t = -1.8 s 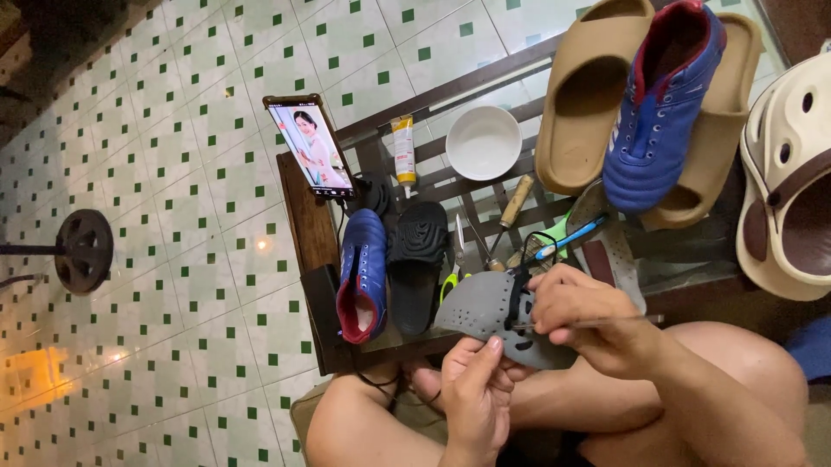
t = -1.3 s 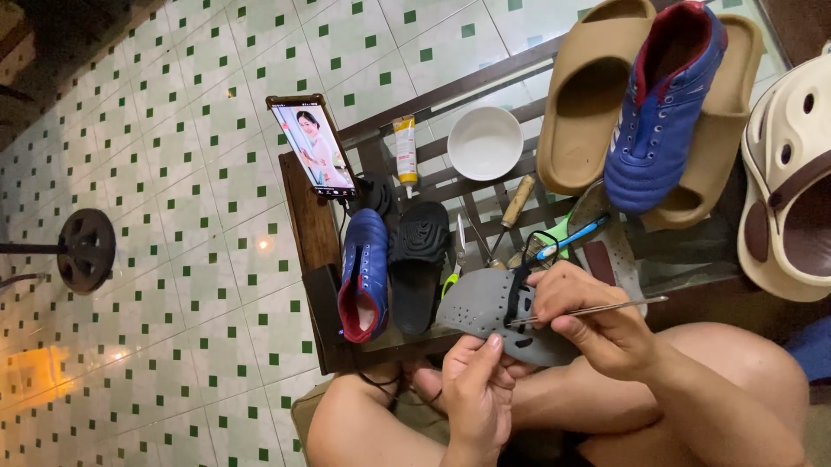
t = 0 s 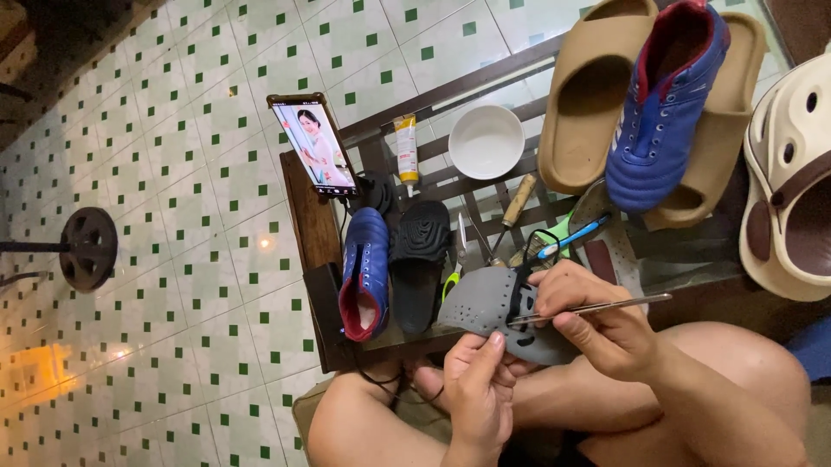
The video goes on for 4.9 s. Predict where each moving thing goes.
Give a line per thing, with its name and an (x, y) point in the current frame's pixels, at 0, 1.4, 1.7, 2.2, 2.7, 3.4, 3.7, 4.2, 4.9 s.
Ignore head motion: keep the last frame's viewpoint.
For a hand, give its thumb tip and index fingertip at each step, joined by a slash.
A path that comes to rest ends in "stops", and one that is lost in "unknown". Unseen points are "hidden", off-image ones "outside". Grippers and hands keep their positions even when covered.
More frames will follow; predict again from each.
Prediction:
long thin metal tool: (591, 309) (594, 315) (594, 316) (594, 317) (593, 333) (593, 314) (595, 326) (601, 310) (593, 323)
right hand: (554, 324)/(543, 320) (554, 333)/(546, 330) (556, 334)/(548, 330) (553, 334)/(548, 330) (548, 347)/(543, 342) (554, 330)/(543, 329) (551, 345)/(548, 338) (566, 327)/(553, 322) (551, 340)/(544, 334)

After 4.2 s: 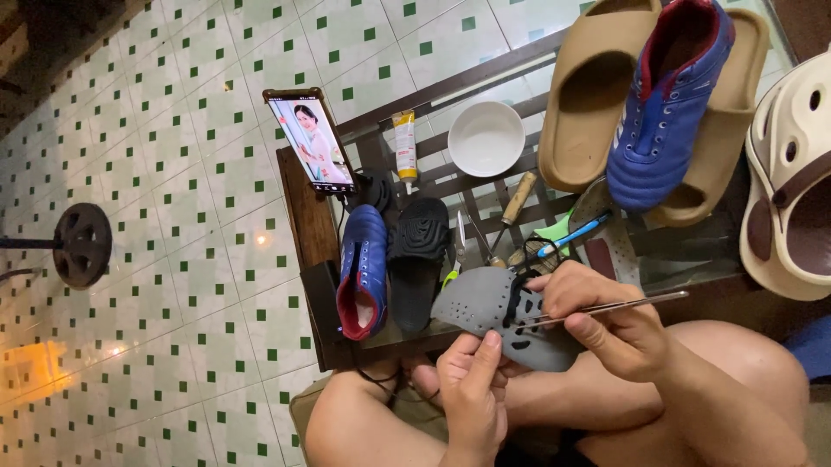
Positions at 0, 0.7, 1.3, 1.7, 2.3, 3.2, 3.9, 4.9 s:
long thin metal tool: (601, 309) (594, 321) (598, 306) (589, 307) (586, 330) (599, 306) (591, 312) (599, 314)
left hand: (491, 340)/(505, 337) (490, 338)/(503, 341) (489, 337)/(503, 331) (492, 336)/(508, 332) (490, 336)/(503, 346) (485, 326)/(501, 323) (484, 325)/(502, 329) (487, 328)/(520, 327)
right hand: (567, 325)/(554, 321) (551, 339)/(544, 332) (564, 320)/(553, 320) (551, 323)/(541, 316) (536, 342)/(533, 334) (562, 324)/(548, 317) (548, 335)/(542, 333) (557, 333)/(548, 329)

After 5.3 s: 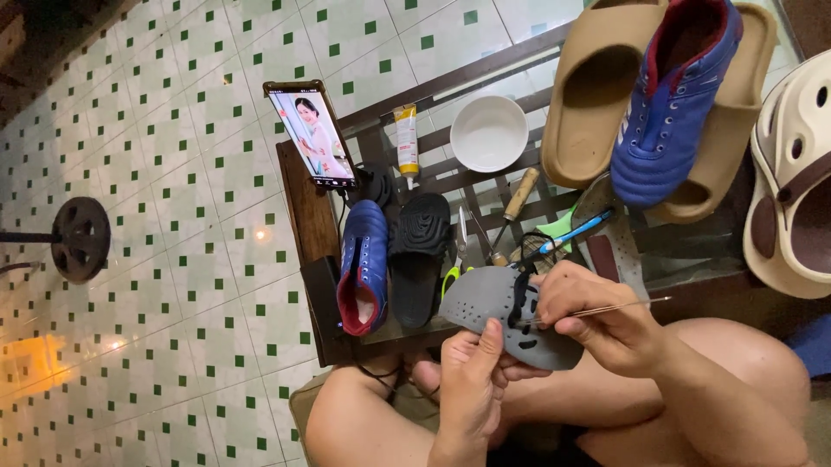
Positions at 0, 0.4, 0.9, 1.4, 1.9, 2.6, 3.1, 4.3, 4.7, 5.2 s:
left hand: (491, 324)/(526, 327) (496, 343)/(510, 338) (496, 342)/(512, 337) (496, 339)/(513, 332) (499, 343)/(513, 336) (497, 339)/(513, 335) (494, 340)/(512, 329) (494, 339)/(511, 327) (498, 341)/(511, 324) (495, 334)/(516, 327)

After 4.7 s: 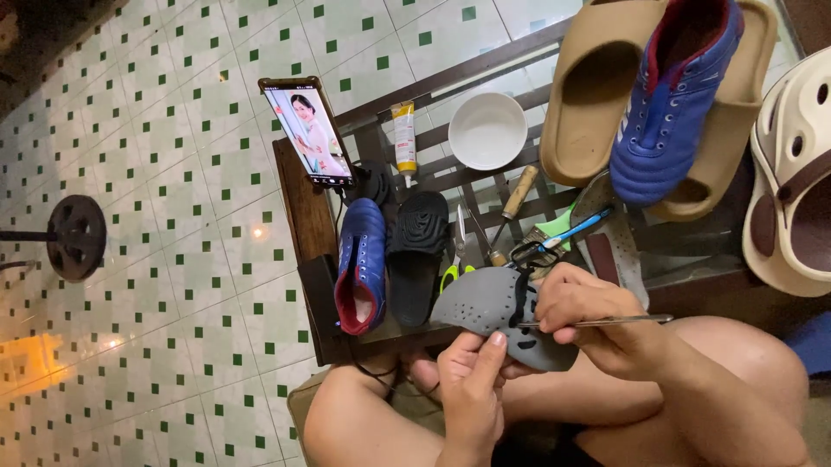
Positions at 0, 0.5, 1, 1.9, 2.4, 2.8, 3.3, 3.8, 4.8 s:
gray perforated shoe upper with black lace: (501, 313) (508, 322) (503, 315) (504, 315) (508, 319) (505, 317) (501, 325) (500, 341) (486, 388)
long thin metal tool: (595, 322) (598, 304) (593, 304) (595, 318) (594, 307) (596, 310) (591, 328) (596, 336) (582, 419)
left hand: (499, 339)/(511, 323) (495, 332)/(516, 325) (492, 334)/(521, 333) (492, 332)/(518, 337) (491, 330)/(517, 331) (492, 331)/(519, 338) (493, 347)/(509, 349) (484, 361)/(504, 365) (475, 407)/(495, 412)
right hand: (549, 339)/(548, 335) (569, 326)/(554, 325) (562, 324)/(547, 321) (553, 338)/(552, 334) (565, 325)/(554, 324) (558, 330)/(552, 330) (550, 353)/(547, 345) (567, 354)/(549, 347) (547, 431)/(533, 429)

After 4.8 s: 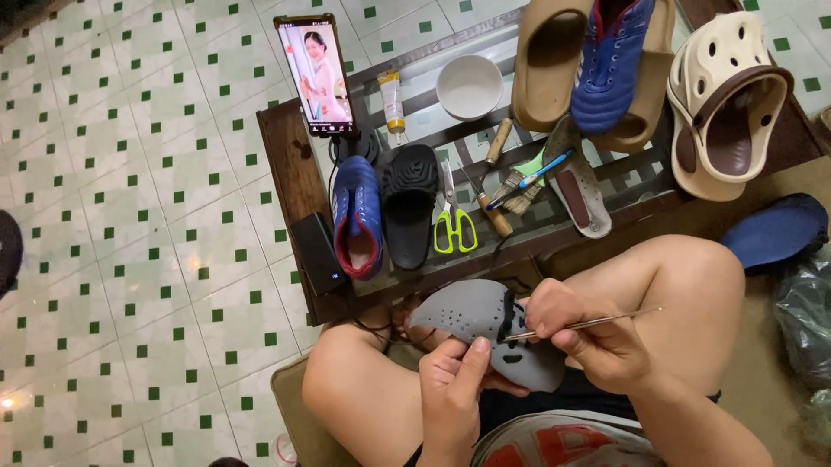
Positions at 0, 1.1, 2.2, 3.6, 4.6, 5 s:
gray perforated shoe upper with black lace: (490, 328) (491, 342) (501, 342) stops
long thin metal tool: (584, 324) (587, 351) (597, 361) (599, 370) (597, 355) (594, 367)
left hand: (481, 345)/(498, 351) (485, 357)/(507, 360) (494, 356)/(517, 356) (502, 360)/(521, 359) (498, 352)/(525, 354) (497, 351)/(527, 351)
right hand: (554, 339)/(541, 341) (547, 365)/(537, 364) (562, 370)/(548, 366) (554, 380)/(549, 378) (559, 365)/(548, 358) (553, 376)/(547, 371)

